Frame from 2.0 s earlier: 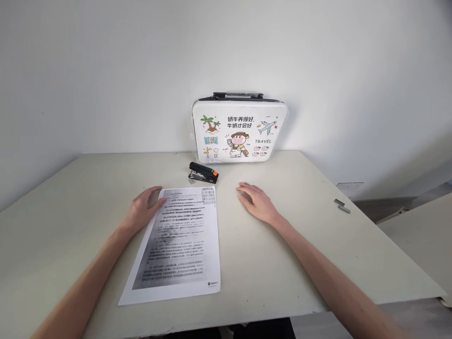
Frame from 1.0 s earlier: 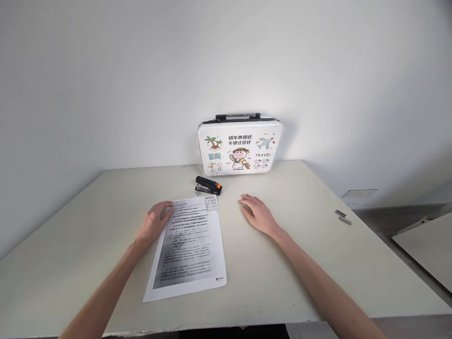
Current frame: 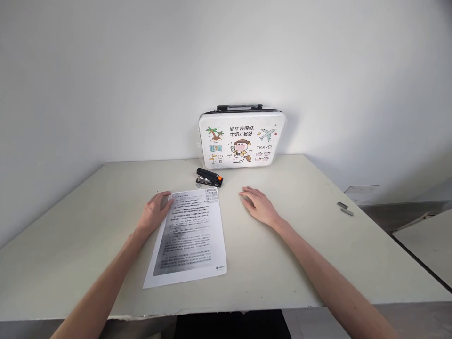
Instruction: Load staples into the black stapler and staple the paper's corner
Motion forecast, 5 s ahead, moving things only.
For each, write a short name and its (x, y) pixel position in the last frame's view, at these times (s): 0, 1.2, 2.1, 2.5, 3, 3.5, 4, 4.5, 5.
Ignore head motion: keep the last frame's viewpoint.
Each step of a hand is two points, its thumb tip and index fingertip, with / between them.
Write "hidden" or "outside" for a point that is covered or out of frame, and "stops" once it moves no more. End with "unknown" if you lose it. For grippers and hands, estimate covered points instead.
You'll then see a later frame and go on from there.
black stapler with orange button: (209, 178) (209, 178) (233, 182) (261, 211) (264, 210) stops
left hand: (173, 200)/(172, 195) (195, 182)/(198, 177) (227, 184)/(226, 178) (256, 214)/(254, 207) (259, 224)/(254, 201) (249, 231)/(248, 214) (253, 222)/(250, 214) (253, 216)/(248, 215) (252, 215)/(247, 215)
right hand: (244, 200)/(239, 196) (244, 199)/(239, 196) (261, 185)/(253, 187) (279, 195)/(270, 199) (279, 197)/(270, 198) stops

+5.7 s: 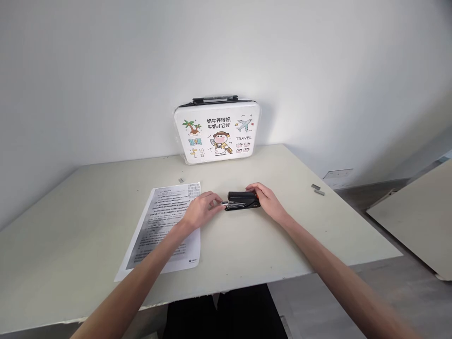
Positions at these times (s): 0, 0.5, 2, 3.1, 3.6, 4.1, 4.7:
small strip of staples: (181, 180) (181, 180) (215, 195) hidden hidden hidden hidden
left hand: (224, 206)/(221, 205) (216, 206)/(212, 206) (216, 196)/(216, 194) (219, 204)/(219, 204) (214, 207)/(213, 208) (231, 209)/(225, 207) (235, 206)/(226, 205)

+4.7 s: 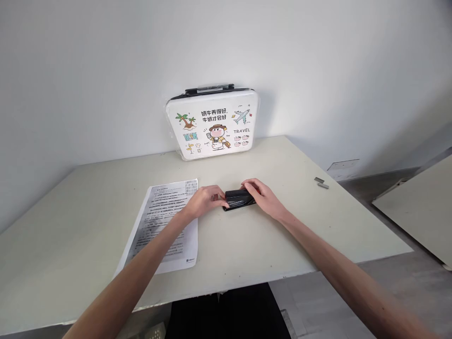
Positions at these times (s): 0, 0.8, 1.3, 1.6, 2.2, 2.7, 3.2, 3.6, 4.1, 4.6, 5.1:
printed paper sheets: (162, 224) (165, 244) (180, 249) (193, 242) (198, 244) (201, 245) stops
left hand: (232, 203)/(224, 203) (188, 297)/(187, 251) (197, 290)/(209, 260) (213, 285)/(225, 255) (222, 230)/(229, 214) (226, 235)/(233, 216) stops
right hand: (246, 184)/(242, 187) (247, 186)/(242, 193) (246, 187)/(243, 195) (247, 186)/(241, 193) (247, 185)/(244, 193) (239, 183)/(237, 190) (215, 186)/(219, 197) (217, 188)/(217, 196) stops

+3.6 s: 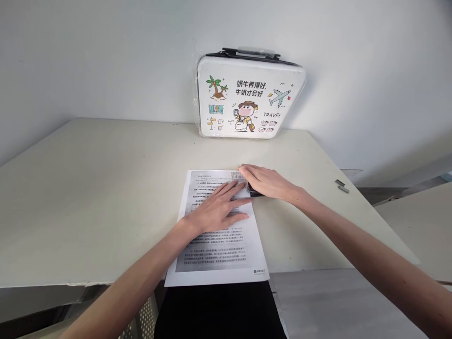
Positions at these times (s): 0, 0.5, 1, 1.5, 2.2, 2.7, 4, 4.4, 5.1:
black stapler with orange button: (260, 190) (260, 191) (260, 190) (259, 191) (259, 191) (260, 188) (258, 193) (270, 184) (289, 201)
right hand: (243, 169)/(237, 178) (242, 173)/(237, 180) (243, 170)/(237, 179) (242, 171)/(236, 179) (241, 170)/(236, 179) (246, 165)/(237, 173) (240, 174)/(235, 176) (237, 175)/(233, 171) (296, 207)/(293, 199)

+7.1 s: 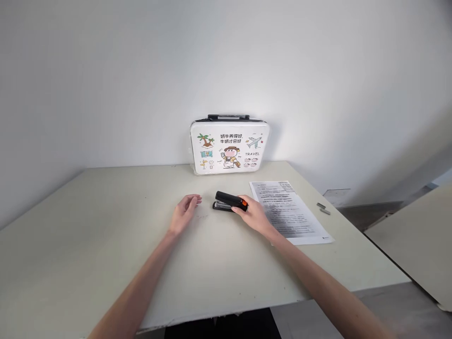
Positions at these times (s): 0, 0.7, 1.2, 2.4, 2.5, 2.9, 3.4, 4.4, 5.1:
black stapler with orange button: (230, 202) (223, 203) (223, 204) (222, 201) (223, 200) (224, 201) (208, 192) (178, 188) (178, 188)
small strip of staples: hidden hidden hidden hidden hidden (203, 208) (189, 210) (202, 209) (275, 215)
left hand: (198, 196)/(200, 199) (203, 200)/(204, 201) (195, 196)/(197, 198) (193, 198)/(196, 195) (196, 200)/(198, 192) (211, 210)/(214, 201) (188, 200)/(194, 200) (198, 201)/(212, 199) (216, 207)/(223, 212)
right hand: (234, 207)/(234, 201) (238, 197)/(231, 197) (236, 197)/(230, 199) (236, 207)/(225, 205) (237, 207)/(228, 204) (232, 206)/(230, 203) (209, 197)/(213, 192) (204, 213)/(205, 211) (326, 213)/(326, 213)

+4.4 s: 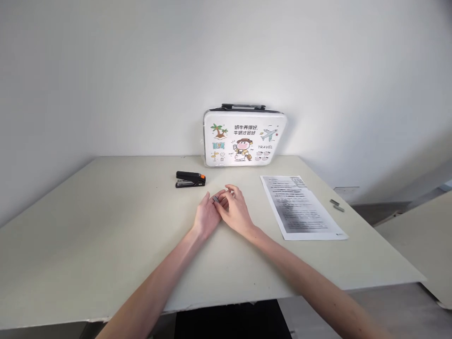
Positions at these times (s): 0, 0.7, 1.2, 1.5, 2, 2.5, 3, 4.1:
small strip of staples: (215, 199) (290, 208) (350, 216) stops
left hand: (211, 192)/(226, 190) (232, 198)/(237, 202) (210, 244)/(211, 245) (189, 257)/(192, 254) (180, 257)/(185, 252) (177, 256)/(184, 251) stops
right hand: (217, 203)/(218, 201) (340, 208)/(339, 208) (316, 234)/(309, 231) (311, 249)/(304, 250) (316, 249)/(308, 250) (313, 248)/(307, 250) stops

